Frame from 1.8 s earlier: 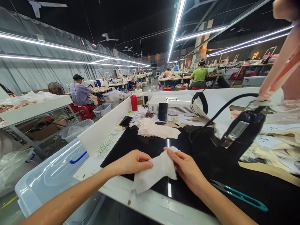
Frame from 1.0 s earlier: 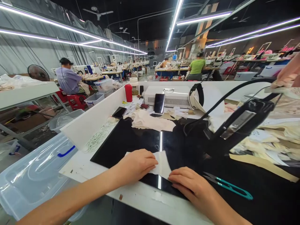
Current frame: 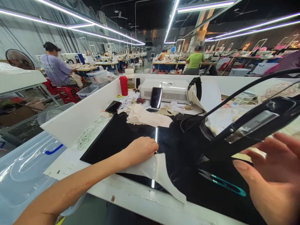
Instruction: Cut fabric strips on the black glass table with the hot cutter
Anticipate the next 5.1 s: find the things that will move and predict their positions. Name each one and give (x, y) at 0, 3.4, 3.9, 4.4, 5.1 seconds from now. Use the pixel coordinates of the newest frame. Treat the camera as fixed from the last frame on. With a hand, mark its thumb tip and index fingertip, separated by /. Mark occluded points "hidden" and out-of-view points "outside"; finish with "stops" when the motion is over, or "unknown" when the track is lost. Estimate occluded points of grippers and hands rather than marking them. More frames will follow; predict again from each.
white fabric piece: (155, 169) (145, 164) (147, 165) (140, 163) (137, 165)
black hot cutter: (251, 130) (251, 130) (251, 130) (226, 125) (198, 118)
teal thread snips: (223, 182) (183, 165) (198, 165) (216, 164) (216, 164)
thin fabric sliver: hidden (142, 142) (114, 130) stops
left hand: (153, 149)/(153, 154) (138, 142)/(137, 147) (138, 147)/(144, 149) (158, 169)/(162, 174) (161, 168)/(164, 175)
right hand: (226, 158)/(276, 134) (182, 169)/(179, 168) unknown

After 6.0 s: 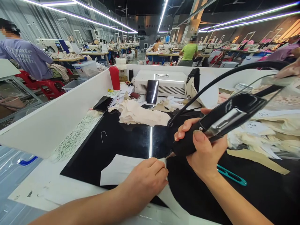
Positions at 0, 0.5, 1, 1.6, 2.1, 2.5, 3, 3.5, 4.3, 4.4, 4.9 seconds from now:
white fabric piece: (131, 170) (131, 170) (130, 170) (130, 170) (130, 170) (130, 170) (130, 170) (123, 164) (132, 160) stops
black hot cutter: (219, 124) (220, 124) (220, 123) (226, 121) (217, 123) (215, 123) (213, 123) (269, 145) (259, 149) (258, 149) (256, 148)
left hand: (165, 176)/(164, 180) (165, 175)/(164, 176) (165, 175)/(164, 175) (163, 175)/(164, 174) (165, 176)/(164, 173) (164, 176)/(165, 172) (164, 175)/(164, 172) (155, 157)/(155, 159) (171, 186)/(172, 180) (171, 185)/(172, 180) (169, 183)/(172, 178)
right hand: (190, 130)/(200, 119) (191, 130)/(198, 118) (191, 129)/(198, 119) (194, 126)/(203, 115) (189, 127)/(201, 113) (186, 128)/(199, 113) (183, 129)/(196, 117) (224, 147)/(239, 123) (215, 159)/(228, 134) (213, 158)/(227, 133) (211, 158)/(225, 133)

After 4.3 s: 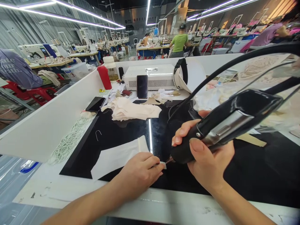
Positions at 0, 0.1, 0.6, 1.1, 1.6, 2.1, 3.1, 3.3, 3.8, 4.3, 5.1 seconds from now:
black hot cutter: (224, 125) (223, 124) (221, 124) (221, 123) (228, 126) (229, 128) (207, 118) (205, 118) (216, 121) (211, 125) (210, 127)
left hand: (163, 171)/(165, 166) (163, 170)/(165, 166) (161, 169)/(164, 164) (159, 166)/(163, 164) (159, 166)/(164, 163) (157, 161)/(158, 164) (157, 164)/(157, 169) stops
right hand: (187, 138)/(200, 116) (186, 138)/(199, 116) (184, 137)/(197, 115) (183, 136)/(197, 114) (189, 140)/(203, 117) (190, 141)/(204, 118) (177, 129)/(191, 110) (174, 130)/(188, 113) (183, 131)/(197, 113) (179, 137)/(192, 116) (176, 137)/(190, 117)

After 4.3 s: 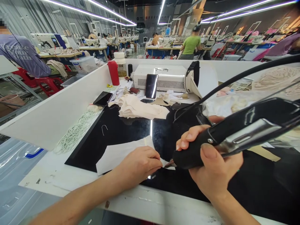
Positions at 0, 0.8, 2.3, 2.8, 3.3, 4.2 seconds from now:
white fabric piece: (130, 150) (130, 150) (148, 167) (144, 168) stops
black hot cutter: (239, 133) (236, 134) (222, 122) (206, 119) (209, 120) (190, 118)
left hand: (162, 166)/(162, 170) (162, 166)/(163, 170) (158, 157)/(164, 147) (158, 163)/(161, 148) (158, 163)/(159, 149) (156, 161)/(162, 149)
right hand: (198, 141)/(213, 120) (194, 140)/(209, 121) (200, 120)/(208, 118) (185, 121)/(195, 115) (187, 120)/(197, 115) (170, 121)/(182, 116)

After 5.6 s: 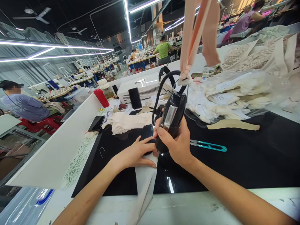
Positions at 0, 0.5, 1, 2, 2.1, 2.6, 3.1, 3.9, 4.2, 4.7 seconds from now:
black hot cutter: (170, 121) hidden hidden (182, 127) (185, 127) (169, 121) (153, 113) (159, 115) (159, 117) (164, 117)
left hand: (157, 169)/(156, 159) (156, 169)/(160, 157) (149, 162)/(149, 163) (146, 157)/(151, 157) (146, 158)/(151, 158) (147, 160)/(152, 159) (147, 160)/(152, 160) (146, 161)/(151, 160) (145, 162)/(150, 161) (151, 164)/(154, 163)

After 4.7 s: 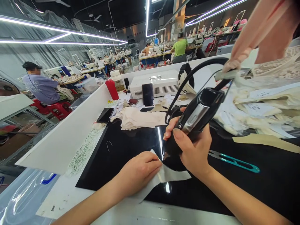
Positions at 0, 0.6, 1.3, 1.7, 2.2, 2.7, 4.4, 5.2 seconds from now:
white fabric piece: (156, 178) (155, 179) (156, 180) (143, 168) (141, 170) (141, 170) (153, 147) (140, 119)
black hot cutter: (194, 120) (189, 125) (198, 127) (232, 133) (235, 136) (219, 136) (242, 124) hidden
left hand: (160, 168)/(163, 167) (156, 170)/(162, 170) (151, 171)/(162, 171) (169, 174)/(173, 175) (168, 181)/(175, 182) (165, 180)/(174, 179) (151, 123)/(154, 120) (122, 113)/(120, 111)
right hand: (169, 128)/(181, 120) (166, 131)/(177, 122) (176, 135)/(187, 125) (198, 144)/(210, 134) (200, 147)/(213, 137) (189, 143)/(202, 131) (158, 153)/(155, 152) (148, 119)/(146, 118)

